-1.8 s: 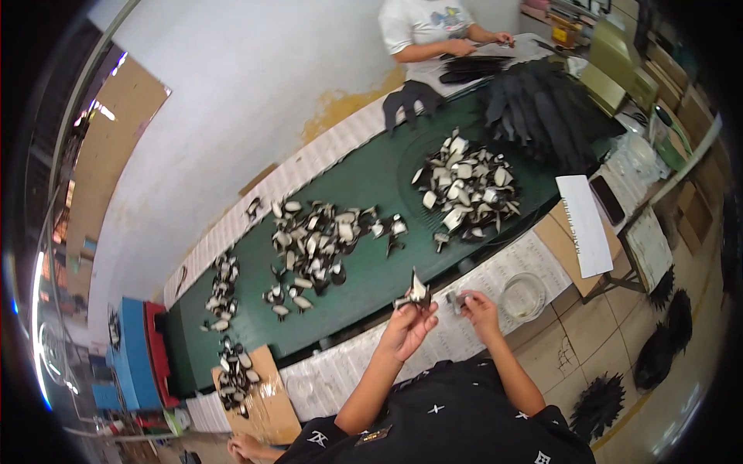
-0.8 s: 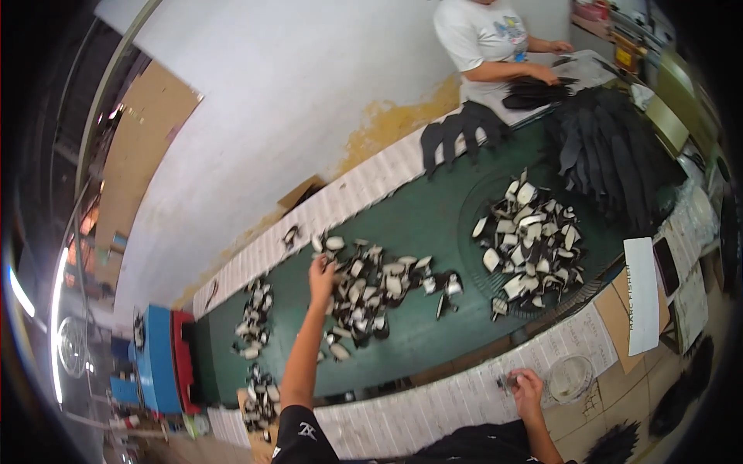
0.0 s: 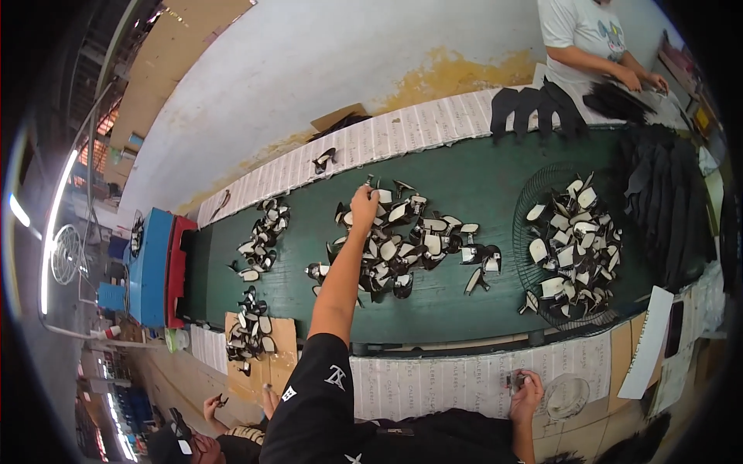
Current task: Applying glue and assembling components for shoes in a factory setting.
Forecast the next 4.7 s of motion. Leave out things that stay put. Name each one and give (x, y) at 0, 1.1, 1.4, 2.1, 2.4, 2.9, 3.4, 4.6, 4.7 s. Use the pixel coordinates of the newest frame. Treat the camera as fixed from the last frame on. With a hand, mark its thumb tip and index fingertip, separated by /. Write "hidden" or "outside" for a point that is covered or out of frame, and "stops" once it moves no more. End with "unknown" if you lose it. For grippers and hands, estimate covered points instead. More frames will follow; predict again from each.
small grey hand tool: (514, 380) (522, 364) (523, 361) (526, 356) (522, 362) (510, 357) (508, 366) (456, 417) (458, 415)
black and white shoe heel: hidden (402, 239) (438, 329) (469, 353) (476, 358) (456, 347) (463, 336) (449, 396) (450, 395)
left hand: (376, 192)/(371, 192) (408, 245)/(405, 240) (436, 335)/(436, 332) (464, 365)/(461, 357) (477, 365)/(476, 354) (453, 351)/(456, 341) (452, 346)/(453, 325) (439, 402)/(441, 392) (438, 401)/(441, 392)
right hand: (528, 378)/(525, 372) (536, 362)/(532, 353) (537, 360)/(534, 351) (541, 355)/(537, 342) (537, 361)/(535, 351) (524, 358)/(520, 351) (521, 366)/(518, 359) (461, 423)/(460, 416) (465, 421)/(467, 410)

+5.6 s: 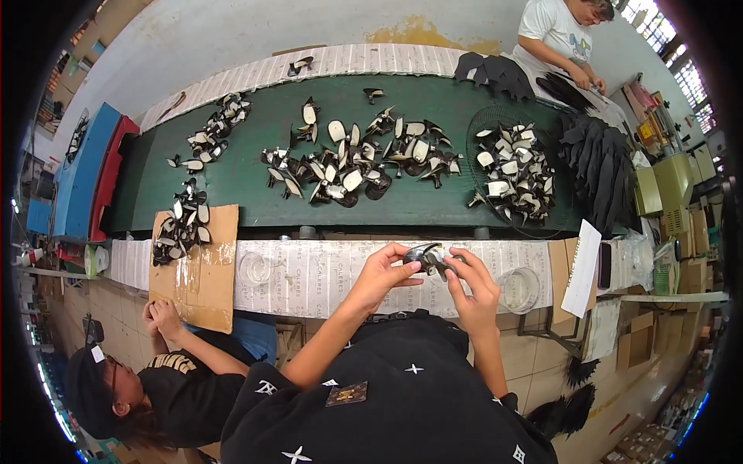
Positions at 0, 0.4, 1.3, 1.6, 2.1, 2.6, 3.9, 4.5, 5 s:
small grey hand tool: (440, 264) (438, 258) (442, 261) (440, 261) (450, 252) (445, 268) (445, 267) (446, 263) (444, 258)

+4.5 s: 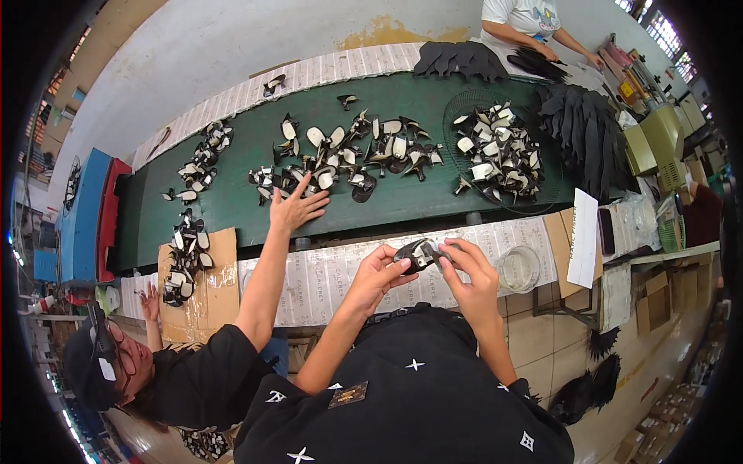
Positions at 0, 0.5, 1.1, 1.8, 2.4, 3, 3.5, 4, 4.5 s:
small grey hand tool: (433, 252) (431, 248) (445, 245) (458, 261) (476, 236) (475, 268) (497, 266) (453, 262) (456, 263)
black and white shoe heel: (414, 255) (415, 257) (412, 256) (370, 262) (448, 229) (449, 243) (419, 260) (440, 192) hidden
left hand: (405, 260)/(400, 258) (409, 263)/(403, 260) (401, 257)/(401, 255) (369, 250)/(382, 246) (439, 231)/(438, 220) (440, 246)/(438, 232) (401, 242)/(422, 240) (432, 193)/(440, 192) (397, 165)/(388, 157)
right hand: (445, 263)/(446, 247) (440, 260)/(440, 245) (459, 251)/(459, 238) (473, 261)/(469, 252) (479, 261)/(487, 245) (488, 278)/(492, 262) (511, 269)/(508, 256) (467, 263)/(462, 256) (470, 262)/(466, 255)

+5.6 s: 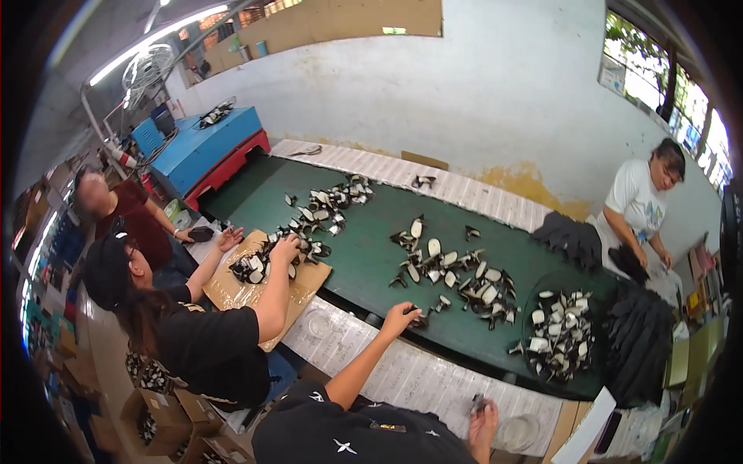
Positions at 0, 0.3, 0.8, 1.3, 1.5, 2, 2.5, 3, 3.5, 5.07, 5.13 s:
small grey hand tool: (477, 404) (478, 404) (479, 403) (484, 409) (481, 410) (474, 405) (490, 397) (472, 370) (442, 350) (433, 361) (436, 362)
black and white shoe heel: (414, 317) (424, 306) (447, 314) (476, 351) (466, 352) (436, 345) (443, 349) (414, 357) (398, 344) (424, 348) (424, 348)
left hand: (420, 310)/(415, 308) (420, 298)/(423, 301) (439, 310)/(446, 311) (464, 350)/(471, 344) (459, 351)/(467, 345) (427, 350)/(436, 340) (432, 351)/(439, 347) (407, 357)/(415, 355) (390, 348)/(396, 343) (415, 349)/(422, 345) (415, 350)/(423, 346)
right hand: (489, 406)/(490, 399) (488, 408)/(489, 402) (488, 409)/(490, 401) (497, 409)/(487, 407) (496, 408)/(487, 406) (485, 407)/(481, 402) (497, 402)/(490, 394) (481, 380)/(477, 364) (454, 359)/(452, 346) (444, 368)/(443, 357) (448, 367)/(446, 357)

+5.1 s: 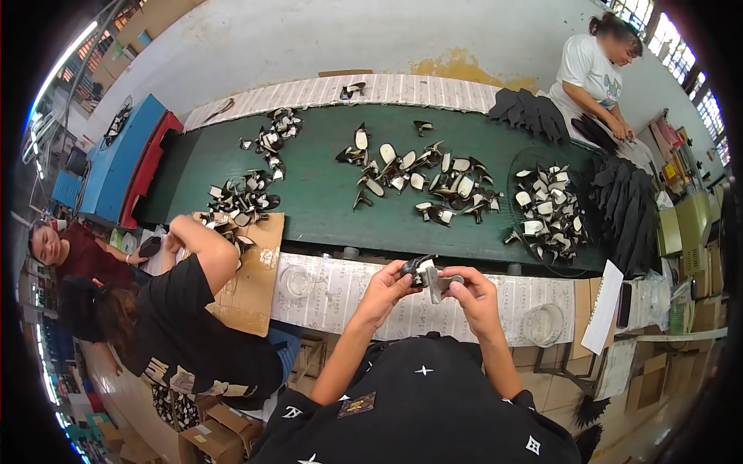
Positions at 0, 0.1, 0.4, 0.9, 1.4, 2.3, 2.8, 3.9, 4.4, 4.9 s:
small grey hand tool: (437, 283) (440, 284) (434, 284) (443, 284) (434, 277) (447, 280) (434, 280) (441, 285) (452, 278) (459, 276)
right hand: (452, 287)/(446, 274) (456, 285)/(449, 273) (445, 292)/(441, 277) (460, 284)/(451, 273) (445, 287)/(441, 273) (458, 284)/(457, 269) (445, 290)/(442, 274) (453, 289)/(450, 274) (460, 285)/(461, 271) (467, 282)/(468, 269)

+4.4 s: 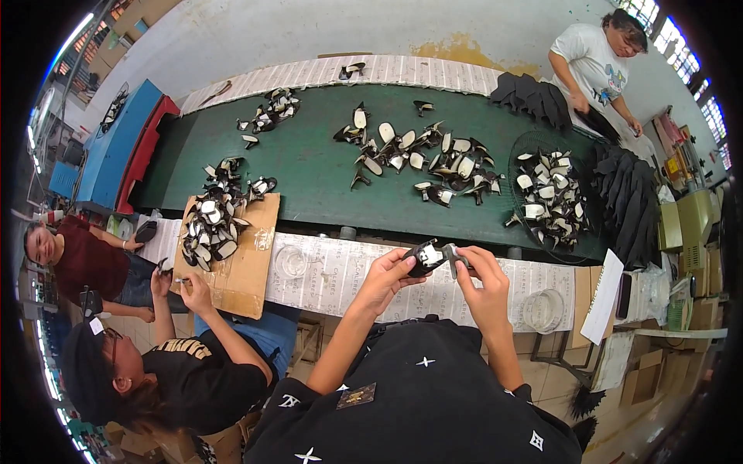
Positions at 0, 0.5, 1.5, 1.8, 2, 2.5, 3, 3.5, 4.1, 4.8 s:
small grey hand tool: (452, 258) (459, 256) (477, 273) (476, 274) (476, 274) (483, 277) (488, 270) (482, 261) (463, 258) (429, 268)
black and white shoe heel: (426, 258) (425, 258) (441, 221) (516, 163) hidden hidden hidden hidden hidden hidden
black and white shoe heel: hidden hidden hidden hidden (467, 154) (437, 147) (432, 263) (436, 265) (431, 246) (417, 256)
left hand: (411, 258)/(417, 257) (410, 257)/(417, 258) (428, 229)/(436, 223) (487, 170)/(496, 167) (472, 160)/(469, 147) (456, 160)/(450, 154) (427, 266)/(431, 260) (430, 271)/(433, 259) (419, 257)/(417, 234) (407, 265)/(408, 254)
right hand: (460, 265)/(461, 251) (468, 263)/(469, 249) (491, 275)/(487, 268) (489, 277)/(485, 269) (489, 275)/(484, 268) (496, 276)/(492, 270) (500, 270)/(495, 262) (499, 262)/(494, 254) (478, 263)/(476, 247) (443, 278)/(439, 262)

